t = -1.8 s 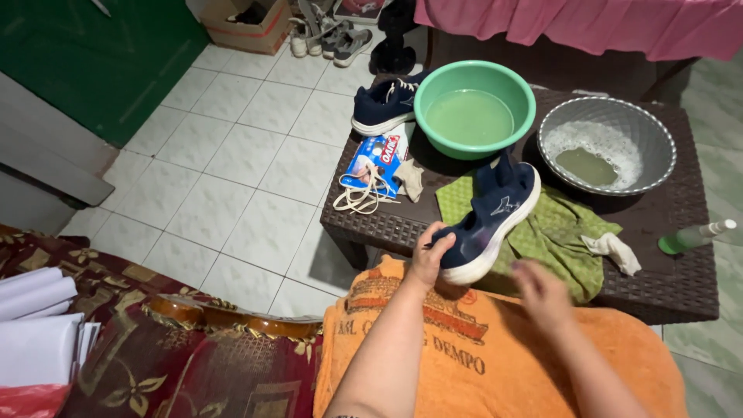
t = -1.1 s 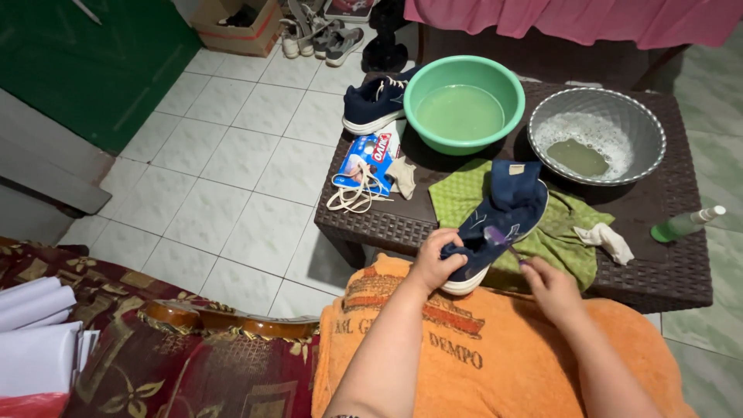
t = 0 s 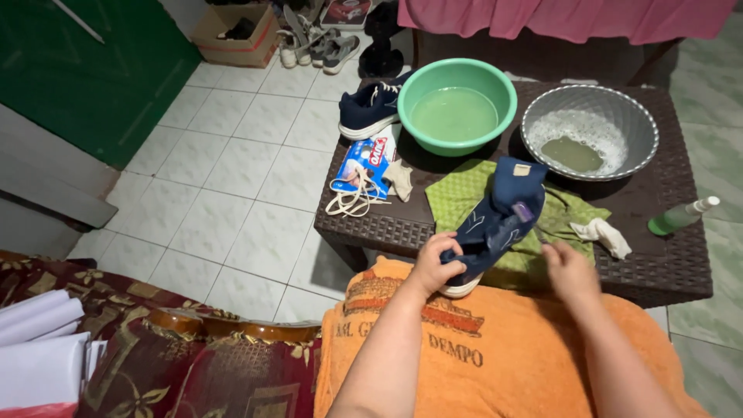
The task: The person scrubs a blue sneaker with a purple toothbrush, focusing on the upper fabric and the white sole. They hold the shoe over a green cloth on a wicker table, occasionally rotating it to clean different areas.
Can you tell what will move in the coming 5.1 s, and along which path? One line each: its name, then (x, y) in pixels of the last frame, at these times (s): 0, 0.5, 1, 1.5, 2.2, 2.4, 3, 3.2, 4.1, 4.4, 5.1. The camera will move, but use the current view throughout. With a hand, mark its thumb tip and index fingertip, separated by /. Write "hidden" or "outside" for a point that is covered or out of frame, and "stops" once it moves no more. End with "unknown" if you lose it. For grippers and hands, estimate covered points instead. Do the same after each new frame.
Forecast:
unlaced navy sneaker with white sole: (495, 226) (493, 228) (491, 225) (491, 225) (485, 223) (484, 219) (477, 216) (477, 217) (491, 223) (490, 223) (484, 216)
purple toothbrush: (534, 226) (525, 239) (508, 245) (542, 225) (531, 215) (505, 238) (493, 243) (524, 216) (524, 223) (484, 257) (493, 256)
left hand: (465, 264)/(460, 252) (464, 268)/(460, 255) (459, 258)/(455, 248) (458, 257)/(455, 248) (451, 247)/(449, 238) (441, 242)/(440, 234) (435, 241)/(437, 235) (438, 243)/(439, 236) (458, 253)/(458, 242) (461, 254)/(461, 245) (453, 235)/(460, 233)
right hand: (538, 246)/(541, 246) (536, 254)/(538, 252) (523, 265)/(520, 257) (552, 247)/(555, 243) (539, 239)/(538, 232) (517, 255)/(519, 246) (506, 258)/(505, 249) (532, 237)/(532, 232) (534, 241)/(538, 239) (499, 273)/(499, 267) (513, 280)/(506, 271)

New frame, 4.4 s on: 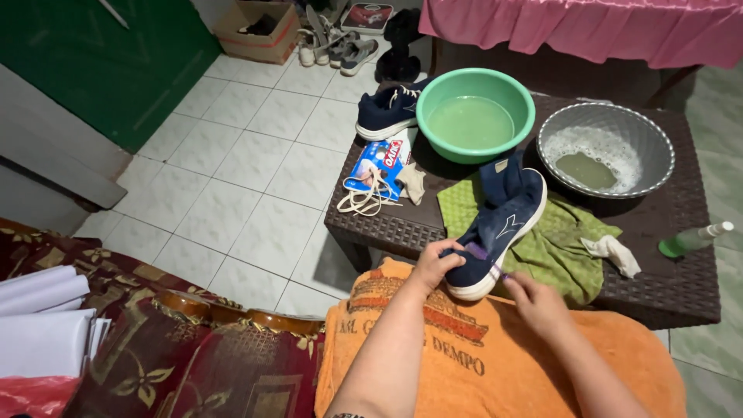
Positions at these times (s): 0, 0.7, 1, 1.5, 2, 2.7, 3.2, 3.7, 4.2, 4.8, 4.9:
unlaced navy sneaker with white sole: (498, 231) (493, 224) (490, 228) (485, 228) (484, 224) (491, 232) (495, 236) (509, 224) (501, 226) stops
purple toothbrush: (490, 264) (500, 263) (498, 255) (519, 247) (486, 270) (485, 274) (529, 236) (566, 235) (568, 217) (606, 187) (609, 189)
left hand: (468, 259)/(467, 250) (461, 239)/(468, 239) (443, 230)/(455, 244) (432, 229)/(448, 245) (429, 224)/(443, 238) (438, 228)/(451, 249) (452, 233)/(458, 255) (497, 260)/(483, 266) (477, 236)/(484, 262) (450, 227)/(497, 226) (460, 230)/(496, 230)
right hand: (503, 281)/(504, 275) (518, 287)/(511, 279) (513, 276)/(518, 267) (531, 269)/(535, 263) (498, 287)/(499, 280) (497, 289)/(503, 278) (535, 256)/(537, 259) (567, 259)/(563, 274) (569, 249)/(572, 247) (633, 195)/(622, 191) (635, 199)/(626, 199)

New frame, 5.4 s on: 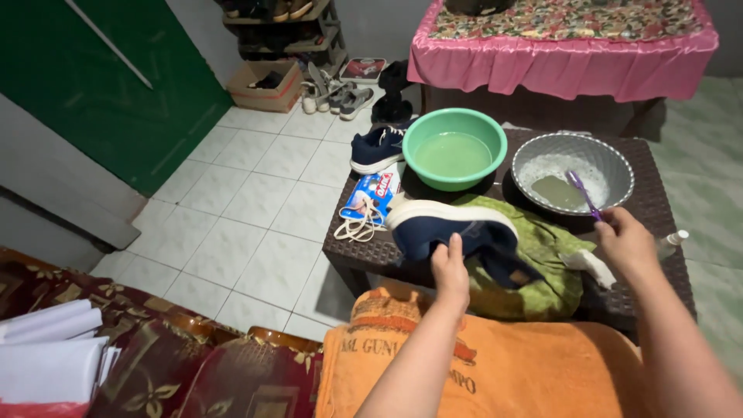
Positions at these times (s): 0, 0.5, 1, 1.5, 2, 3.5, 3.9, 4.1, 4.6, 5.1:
unlaced navy sneaker with white sole: (455, 233) (449, 227) (452, 225) (460, 228) (460, 231) (458, 231) (462, 235) (460, 234) (460, 246) (469, 242)
purple toothbrush: (585, 196) (473, 247) (481, 241) (494, 241) (465, 255) (476, 255) (477, 249) (507, 236) stops
left hand: (453, 235)/(451, 260) (419, 221)/(443, 217) (419, 218)/(446, 213) (421, 219)/(449, 216) (430, 223)/(453, 220) (438, 226)/(458, 226) (469, 235)/(479, 243) (468, 236)/(473, 250) (476, 268)/(473, 284) (460, 245)/(467, 253)
right hand: (600, 223)/(601, 216) (487, 261)/(487, 254) (496, 264)/(494, 256) (503, 260)/(501, 261) (478, 274)/(475, 271) (486, 268)/(486, 267) (499, 265)/(500, 259) (515, 255)/(515, 252) (511, 256)/(513, 254) (515, 255)/(515, 248)

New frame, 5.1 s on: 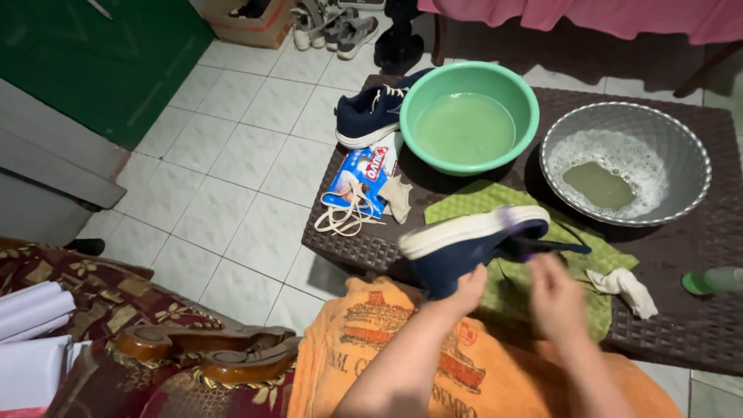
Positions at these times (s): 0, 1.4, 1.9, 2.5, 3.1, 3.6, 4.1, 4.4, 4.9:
unlaced navy sneaker with white sole: (474, 242) (460, 230) (457, 232) (472, 239) (467, 220) (468, 225) (478, 229) (480, 231) (486, 227)
purple toothbrush: (518, 237) (476, 254) (507, 234) (609, 197) (519, 214) (487, 233) (531, 244) (511, 251) (549, 243)
left hand: (463, 245)/(470, 253) (441, 227)/(475, 229) (423, 225)/(457, 222) (479, 249)/(462, 283) (417, 232)/(457, 206) (426, 238)/(471, 237) (446, 255)/(498, 246) (454, 251)/(498, 269) (456, 250)/(489, 253)
right hand: (528, 264)/(529, 253) (485, 277)/(486, 270) (518, 260)/(515, 257) (648, 225)/(639, 214) (534, 250)/(527, 241) (498, 266)/(490, 260) (533, 274)/(534, 267) (512, 282)/(513, 271) (552, 274)/(542, 275)

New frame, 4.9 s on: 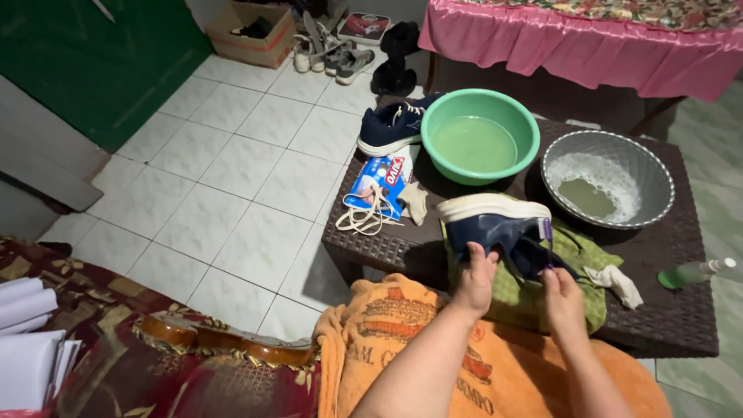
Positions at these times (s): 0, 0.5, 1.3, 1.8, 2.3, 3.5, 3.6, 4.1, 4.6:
unlaced navy sneaker with white sole: (496, 226) (494, 227) (488, 224) (491, 225) (530, 240) (550, 311) (549, 314) (533, 305) (534, 261)
purple toothbrush: (548, 243) (551, 241) (531, 244) (518, 238) (611, 251) (632, 289) (595, 323) (586, 287) (562, 270)
left hand: (471, 246)/(495, 252) (460, 247)/(498, 246) (451, 242)/(490, 230) (465, 239)/(498, 245) (529, 264)/(520, 233) (543, 284)/(555, 276) (541, 279)/(557, 280) (520, 264)/(532, 265) (483, 223)/(486, 220)
right hand: (551, 270)/(542, 272) (551, 268)/(545, 266) (533, 273)/(527, 282) (518, 263)/(513, 272) (640, 289)/(636, 269) (684, 324)/(678, 309) (646, 356)/(644, 331) (628, 331)/(640, 318) (568, 299)/(562, 289)

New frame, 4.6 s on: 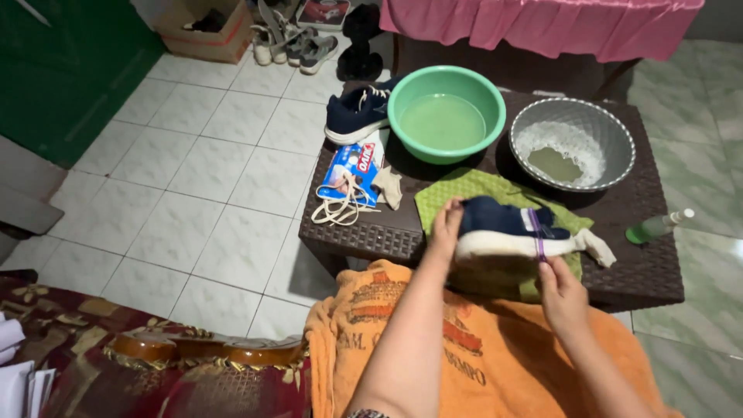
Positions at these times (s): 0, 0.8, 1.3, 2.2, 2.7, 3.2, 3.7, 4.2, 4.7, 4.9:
unlaced navy sneaker with white sole: (511, 230) (486, 219) (474, 214) (491, 235) (490, 235) (494, 236) (487, 221) (485, 207) (482, 203) (484, 209)
purple toothbrush: (537, 236) (471, 246) (524, 240) (485, 254) (523, 245) (513, 253) (593, 198) (589, 177) (521, 218) (475, 229)
left hand: (459, 199)/(462, 196) (465, 232)/(425, 184) (440, 221)/(408, 197) (451, 265)/(434, 215) (453, 263)/(435, 216) (452, 259)/(435, 213) (449, 229)/(420, 211) (448, 223)/(417, 199) (444, 212)/(409, 197) (446, 217)/(410, 201)
right hand: (546, 263)/(539, 254) (483, 276)/(484, 263) (534, 258)/(536, 250) (498, 279)/(497, 272) (530, 268)/(532, 265) (521, 273)/(523, 271) (606, 230)/(615, 224) (618, 195)/(618, 189) (533, 243)/(534, 236) (500, 267)/(495, 249)

